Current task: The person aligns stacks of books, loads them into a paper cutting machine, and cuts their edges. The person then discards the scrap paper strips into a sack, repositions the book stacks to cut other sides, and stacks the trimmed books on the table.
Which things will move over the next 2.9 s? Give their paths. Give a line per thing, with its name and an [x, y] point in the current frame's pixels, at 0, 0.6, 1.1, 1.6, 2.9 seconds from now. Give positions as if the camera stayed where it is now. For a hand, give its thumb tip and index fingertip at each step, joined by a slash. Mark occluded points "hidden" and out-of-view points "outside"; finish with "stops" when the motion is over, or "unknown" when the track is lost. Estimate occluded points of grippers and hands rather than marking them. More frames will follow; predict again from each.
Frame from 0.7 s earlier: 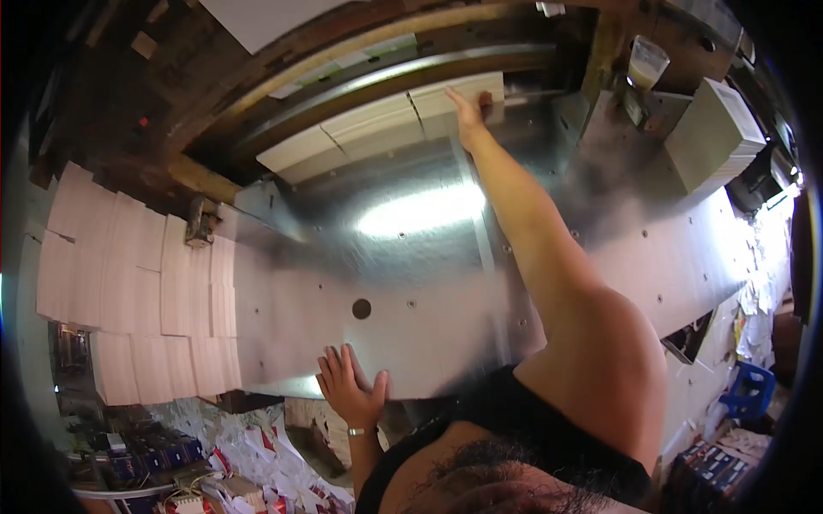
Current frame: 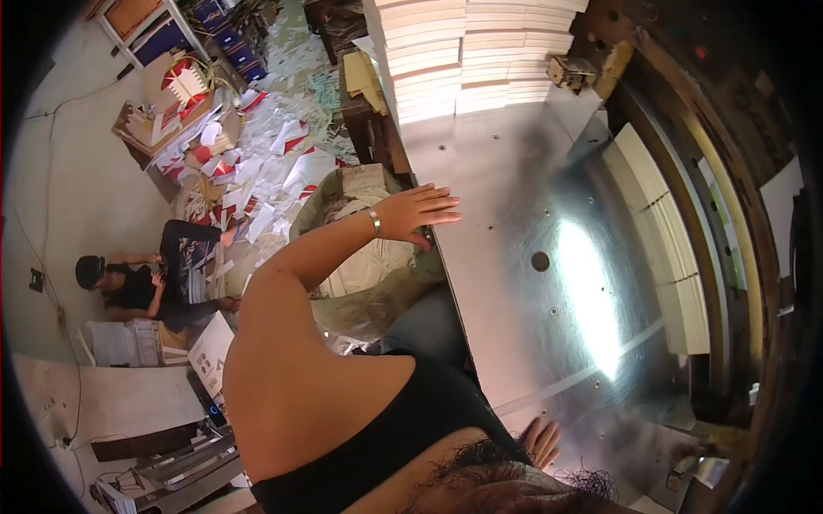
left hand: [429, 249]/[459, 216] [423, 237]/[449, 212] [420, 235]/[447, 212] [424, 230]/[444, 208] [599, 201]/[628, 177]
right hand: [518, 432]/[544, 420] [522, 447]/[537, 436] [512, 446]/[534, 438] [513, 456]/[534, 438] [625, 288]/[665, 257]

